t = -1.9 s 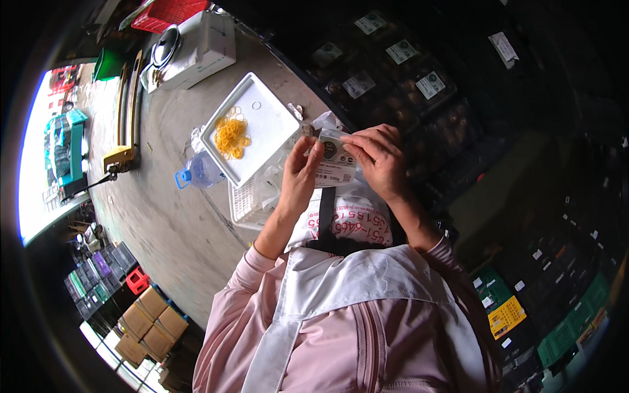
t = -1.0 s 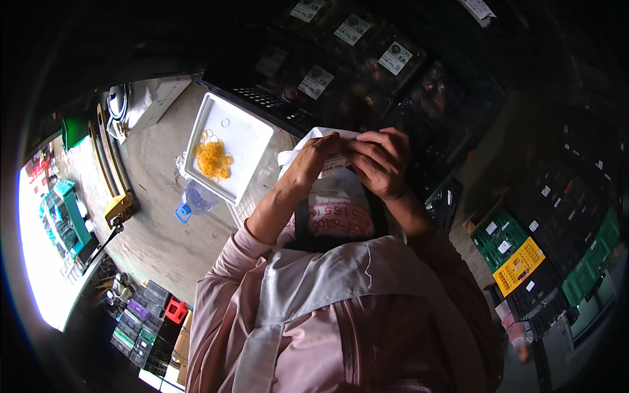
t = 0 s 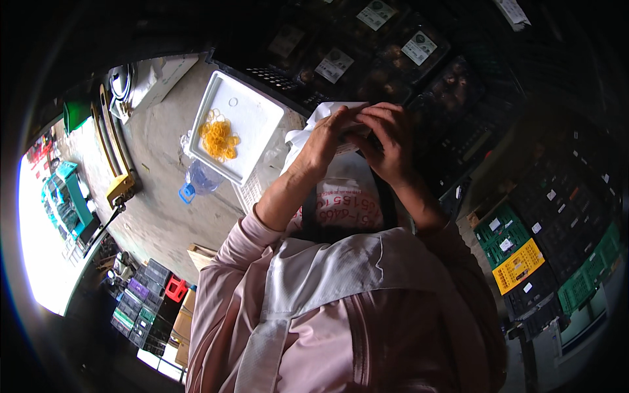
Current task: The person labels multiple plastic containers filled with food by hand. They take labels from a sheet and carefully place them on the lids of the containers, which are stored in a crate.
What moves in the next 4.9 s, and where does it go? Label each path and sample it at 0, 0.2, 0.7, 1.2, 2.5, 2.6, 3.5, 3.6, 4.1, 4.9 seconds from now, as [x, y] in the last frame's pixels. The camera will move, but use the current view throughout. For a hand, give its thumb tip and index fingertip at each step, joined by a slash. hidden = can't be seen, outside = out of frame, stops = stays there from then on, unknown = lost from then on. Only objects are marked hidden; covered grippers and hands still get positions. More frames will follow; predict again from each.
white label backing strip: [332, 118] [329, 115] [329, 122] [249, 120] [299, 122] [300, 121] [317, 166] [328, 171] [346, 141] [298, 102]
white and green printed label: [349, 140] [347, 140] [368, 134] [380, 106] [378, 105] [382, 103] [374, 95] stops
white and green printed label: hidden hidden hidden hidden hidden hidden [319, 178] [332, 184] [387, 156] [438, 130]
left hand: [344, 112]/[361, 112] [343, 115]/[357, 110] [295, 97]/[316, 97] [244, 114]/[230, 112] [356, 125]/[360, 117] [362, 120]/[368, 112] [313, 176]/[313, 164] [328, 177]/[326, 170] [378, 130]/[381, 137] [279, 89]/[297, 91]
right hand: [353, 134]/[361, 121] [350, 135]/[354, 124] [375, 145]/[382, 136] [383, 100]/[388, 92] [392, 89]/[405, 76] [399, 81]/[411, 79] [337, 165]/[347, 144] [339, 169]/[340, 156] [388, 153]/[386, 145] [446, 129]/[453, 124]

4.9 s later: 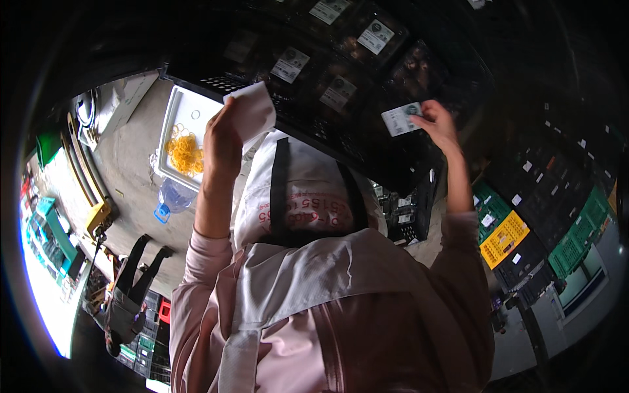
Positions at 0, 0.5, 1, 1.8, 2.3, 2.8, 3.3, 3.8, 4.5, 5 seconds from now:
white label backing strip: [252, 112] [240, 136] [245, 138] [261, 133] [267, 131] [279, 117] [316, 104] [305, 102] stops
white and green printed label: [402, 119] [373, 118] [374, 116] [377, 120] [377, 123] stops
left hand: [230, 102]/[249, 101] [215, 134]/[228, 125] [221, 132]/[235, 124] [237, 121]/[257, 118] [248, 118]/[264, 114] [258, 94]/[285, 90] [326, 136]/[327, 118] [333, 129]/[337, 116] [325, 99]/[347, 94] [326, 96]/[346, 95]
right hand: [411, 117]/[417, 110] [375, 119]/[380, 109] [377, 116]/[382, 105] [382, 116]/[388, 107] [376, 123]/[377, 118] [370, 105]/[374, 102] [340, 104]/[362, 90] [344, 115]/[348, 110] stops

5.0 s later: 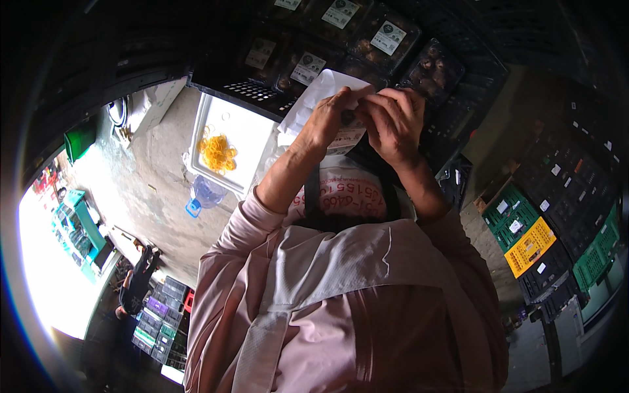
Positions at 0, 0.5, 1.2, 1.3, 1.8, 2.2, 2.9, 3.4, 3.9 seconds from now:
white label backing strip: [326, 98] [334, 101] [288, 105] [288, 105] [292, 105] [294, 106] [294, 107] [307, 94] [346, 111]
white and green printed label: [346, 131] [344, 136] [440, 83] [440, 83] [441, 82] [441, 82] [440, 82] [438, 83] [433, 83]
left hand: [345, 93]/[366, 92] [329, 87]/[344, 84] [271, 91]/[294, 90] [272, 92]/[294, 92] [275, 93]/[298, 96] [279, 94]/[301, 96] [279, 93]/[300, 98] [303, 98]/[301, 91] [403, 109]/[428, 87]
right hand: [364, 110]/[366, 104] [370, 124]/[373, 120] [443, 80]/[443, 72] [442, 80]/[442, 73] [444, 78]/[445, 70] [444, 77]/[447, 70] [441, 76]/[446, 67] stops

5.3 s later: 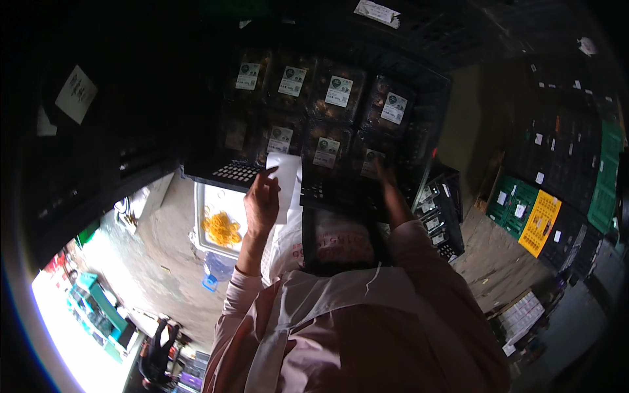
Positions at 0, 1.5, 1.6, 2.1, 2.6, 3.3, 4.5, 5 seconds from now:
white label backing strip: [284, 182] [264, 160] [258, 162] [249, 168] [305, 179] [311, 184] hidden [281, 171]
white and green printed label: [326, 151] [326, 151] [326, 151] [326, 151] [326, 151] [316, 147] [426, 212] [451, 197]
white and green printed label: [371, 163] [427, 238] [413, 233] stops
clear plastic food container: [374, 159] [426, 239] [413, 234] [410, 230] stops
clear plastic food container: [326, 148] [326, 148] [326, 148] [326, 148] [326, 148] [318, 145] [425, 212] [451, 197]
left hand: [274, 181]/[273, 169] [251, 155]/[250, 148] [251, 152]/[248, 144] [242, 157]/[239, 149] [298, 193]/[293, 180] [311, 203]/[313, 196] [204, 159]/[195, 143] [261, 169]/[266, 163]
right hand: [371, 156]/[378, 154] [415, 243]/[416, 239] [402, 238]/[403, 235] [405, 232]/[407, 234] [339, 139]/[349, 139] [319, 153]/[325, 140] [424, 214]/[422, 214] [457, 207]/[465, 203]

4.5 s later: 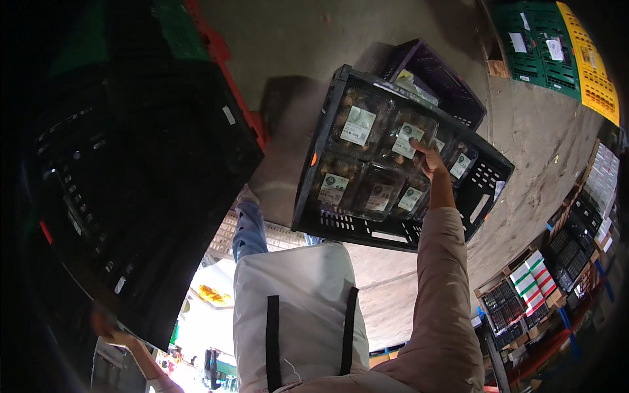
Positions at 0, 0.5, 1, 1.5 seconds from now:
white label backing strip: hidden [129, 294] [141, 295] [146, 299]
white and green printed label: [408, 140] [138, 307] stops
white and green printed label: [77, 162] [77, 162] [146, 108] [143, 127]
clear plastic food container: [407, 140] [138, 307] stops
clear plastic food container: [82, 164] [82, 164] [148, 112] [145, 129]
left hand: [101, 321]/[94, 312] [118, 307]/[116, 300] [145, 299]/[142, 296] [144, 301]/[144, 299]
right hand: [413, 142]/[415, 137] [332, 208]/[379, 150] [123, 113]/[151, 89] [123, 132]/[156, 108]

